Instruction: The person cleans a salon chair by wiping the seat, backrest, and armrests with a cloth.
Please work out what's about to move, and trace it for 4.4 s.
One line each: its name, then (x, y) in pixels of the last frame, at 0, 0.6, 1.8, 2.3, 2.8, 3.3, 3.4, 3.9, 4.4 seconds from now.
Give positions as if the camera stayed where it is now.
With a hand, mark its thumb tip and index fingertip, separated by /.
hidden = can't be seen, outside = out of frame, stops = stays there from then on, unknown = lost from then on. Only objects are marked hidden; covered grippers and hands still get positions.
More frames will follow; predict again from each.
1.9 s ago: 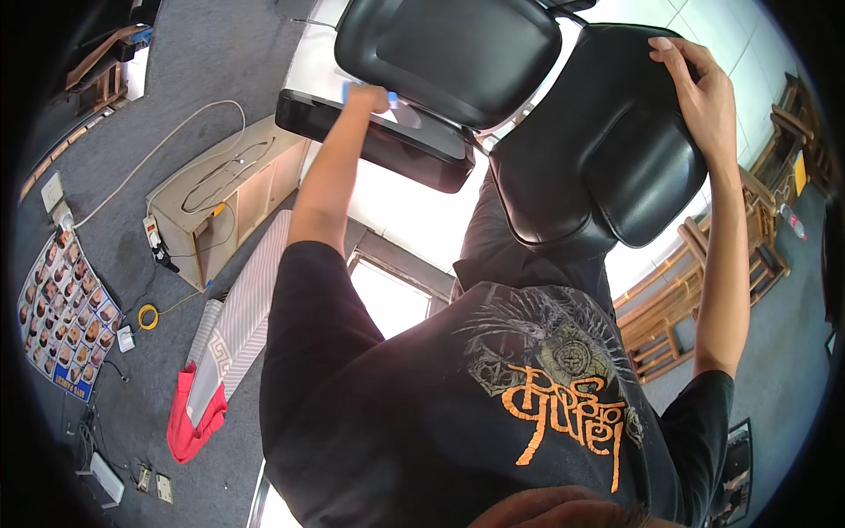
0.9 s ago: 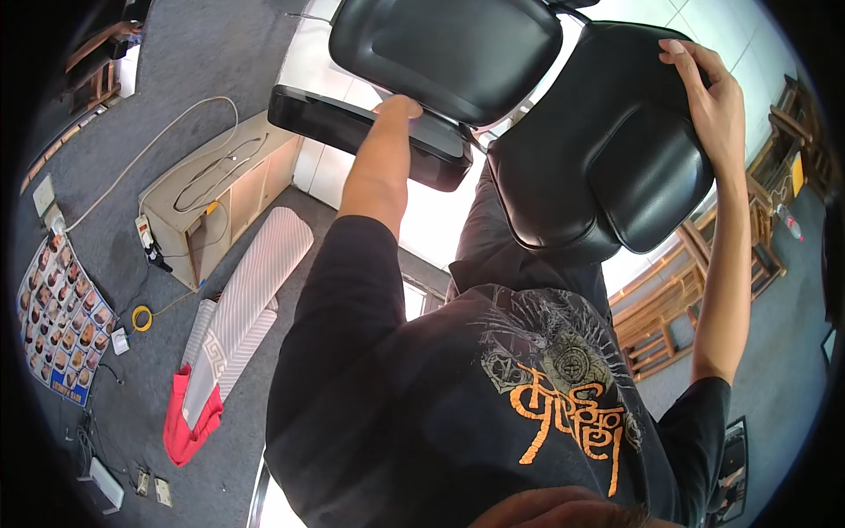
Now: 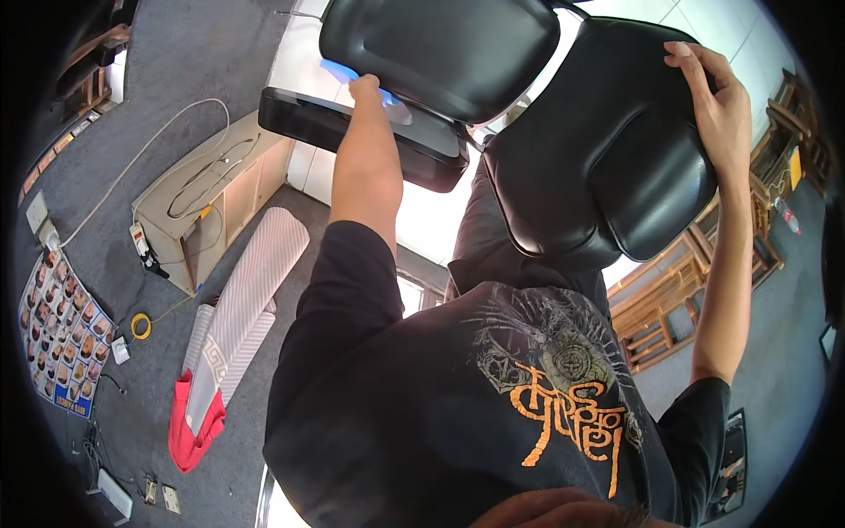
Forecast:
blue cleaning cloth: (351, 78) (385, 96) (340, 166) (421, 192) (367, 140) (347, 154) (401, 155) (389, 165) (387, 131)
left hand: (368, 78)/(361, 83) (399, 89)/(399, 93) (349, 155)/(349, 154) (427, 186)/(439, 184) (348, 140)/(366, 125) (373, 161)/(359, 152) (427, 169)/(425, 159) (410, 174)/(403, 164) (401, 145)/(399, 130)

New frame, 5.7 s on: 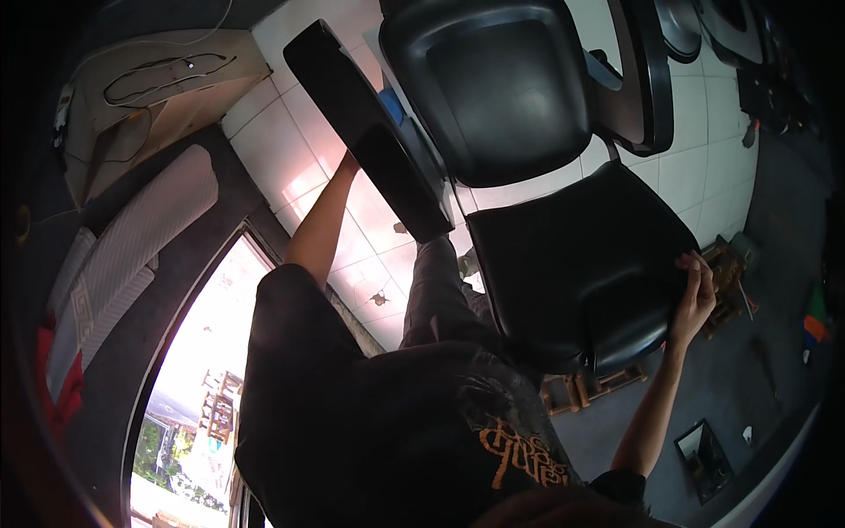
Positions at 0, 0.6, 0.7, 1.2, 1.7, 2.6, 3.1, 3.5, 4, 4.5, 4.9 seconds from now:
blue cleaning cloth: (392, 104) (365, 43) (370, 62) (397, 104) (330, 29) (344, 141) (222, 77) (394, 157) (394, 248) (290, 121) (376, 187)
left hand: (380, 110)/(374, 100) (364, 59)/(354, 52) (372, 73)/(361, 63) (400, 102)/(398, 89) (362, 48)/(359, 42) (356, 138)/(356, 144) (264, 89)/(266, 93) (400, 199)/(391, 165) (369, 251)/(372, 243) (297, 134)/(299, 125) (396, 209)/(379, 185)

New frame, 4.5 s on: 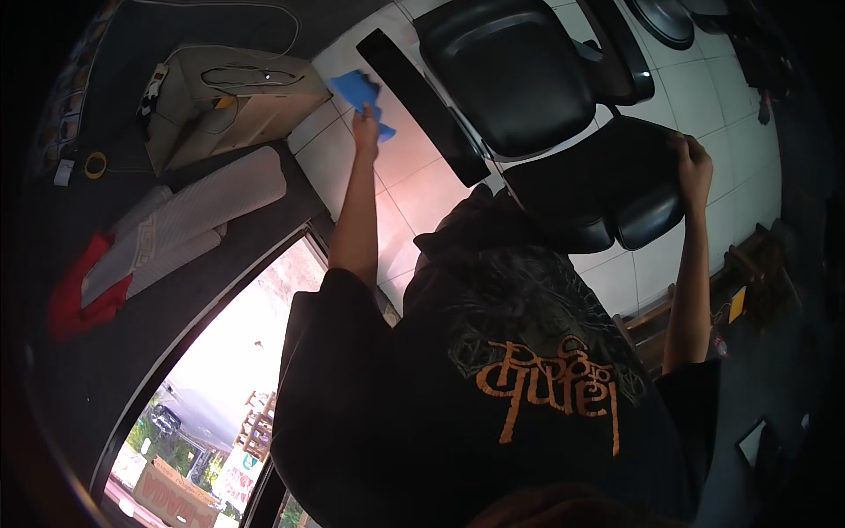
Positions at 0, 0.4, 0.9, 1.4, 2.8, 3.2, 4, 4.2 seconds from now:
blue cleaning cloth: (359, 96) (423, 136) (425, 148) (472, 138) (612, 120) (585, 120) (543, 147) (571, 131)
left hand: (365, 102)/(365, 102) (439, 150)/(426, 138) (436, 148)/(446, 149) (482, 168)/(478, 159) (621, 136)/(613, 129) (586, 132)/(581, 141) (547, 150)/(541, 161) (579, 136)/(577, 152)

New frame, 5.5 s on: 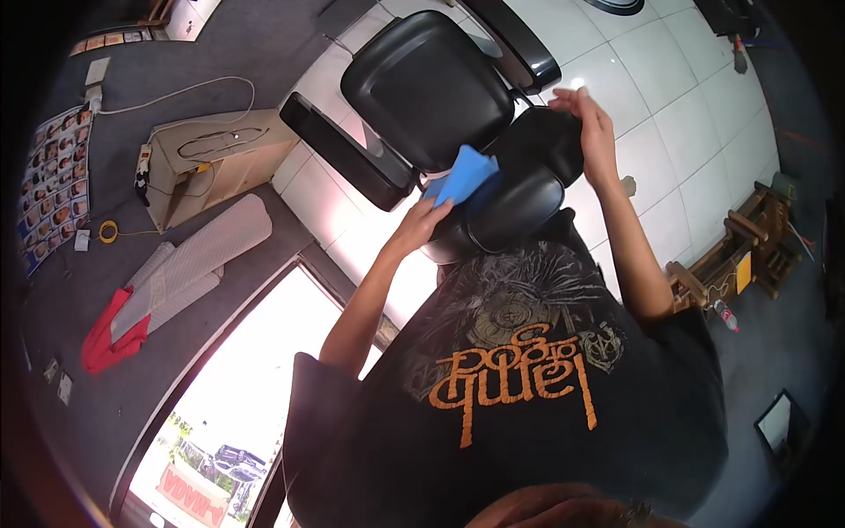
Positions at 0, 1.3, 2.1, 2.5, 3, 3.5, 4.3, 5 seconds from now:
blue cleaning cloth: (462, 176) (553, 107) (453, 175) (500, 137) (469, 172) (559, 125) (574, 117) (570, 173)
left hand: (451, 201)/(451, 202) (553, 120)/(543, 130) (446, 196)/(445, 202) (495, 157)/(484, 168) (462, 196)/(459, 203) (555, 161)/(543, 147) (602, 156)/(594, 140) (560, 236)/(587, 205)
right hand: (583, 90)/(555, 96) (614, 95)/(589, 88) (616, 96)/(584, 89) (613, 96)/(583, 90) (614, 95)/(580, 93) (622, 98)/(584, 93) (669, 139)/(649, 125) (600, 194)/(586, 174)

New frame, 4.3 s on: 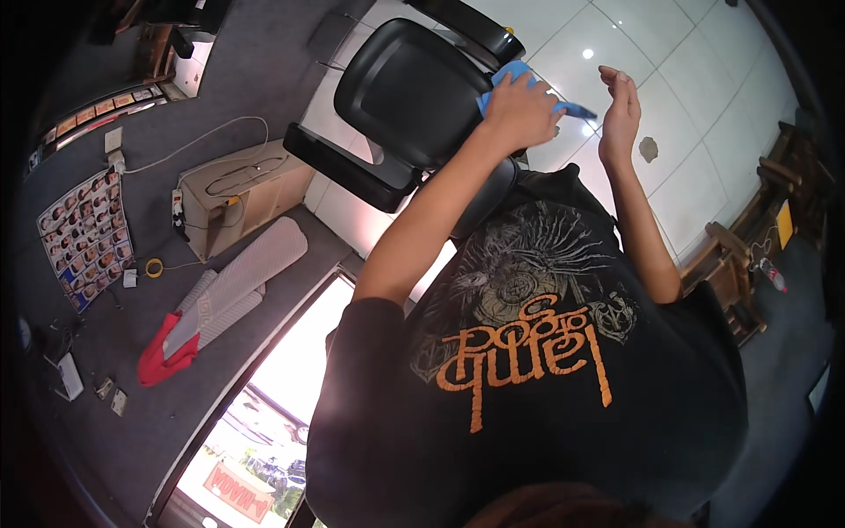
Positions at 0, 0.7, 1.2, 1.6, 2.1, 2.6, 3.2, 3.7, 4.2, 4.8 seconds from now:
blue cleaning cloth: (518, 84) (501, 140) (496, 136) (501, 124) (476, 169) (482, 202) (469, 150) (503, 116) (513, 81) (571, 66)
left hand: (557, 115)/(548, 101) (510, 207)/(528, 169) (462, 188)/(447, 165) (463, 192)/(452, 173) (422, 206)/(420, 184) (406, 218)/(405, 189) (414, 204)/(402, 186) (423, 179)/(431, 178) (424, 180)/(431, 179) (431, 178)/(433, 184)
right hand: (621, 75)/(599, 67) (535, 153)/(519, 137) (492, 142)/(484, 125) (471, 101)/(482, 94) (470, 150)/(492, 163) (444, 229)/(440, 200) (431, 176)/(439, 164) (511, 119)/(492, 102) (508, 64)/(499, 85) (582, 25)/(553, 46)

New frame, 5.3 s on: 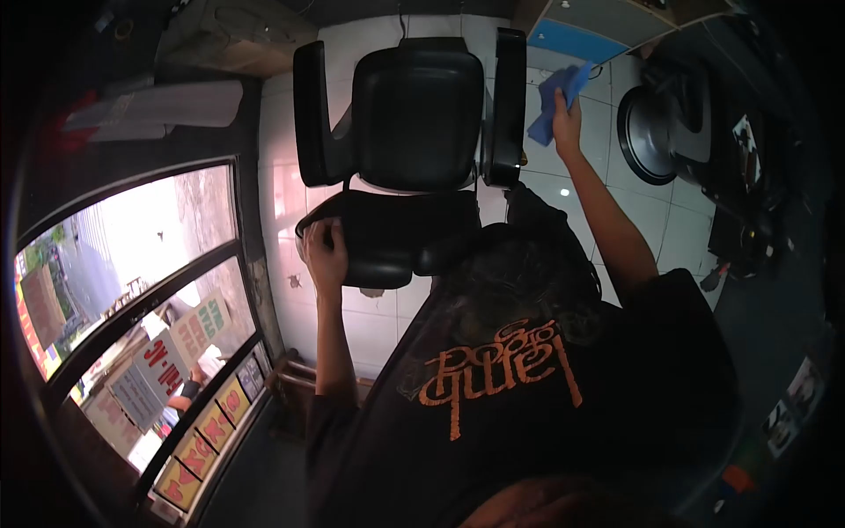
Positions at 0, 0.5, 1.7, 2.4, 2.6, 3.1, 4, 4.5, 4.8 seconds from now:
blue cleaning cloth: (557, 100) (494, 144) (493, 37) (423, 32) (383, 51) (416, 108) (436, 162) (404, 28) (409, 135)
left hand: (335, 224)/(336, 224) (325, 216)/(327, 217) (310, 223)/(289, 254) (303, 219)/(290, 251) stops
right hand: (556, 89)/(559, 86) (482, 176)/(486, 169) (482, 43)/(485, 38) (403, 25)/(412, 23) (370, 60)/(372, 50) (432, 101)/(416, 119) (460, 166)/(448, 181) (410, 36)/(411, 35) (424, 150)/(402, 145)

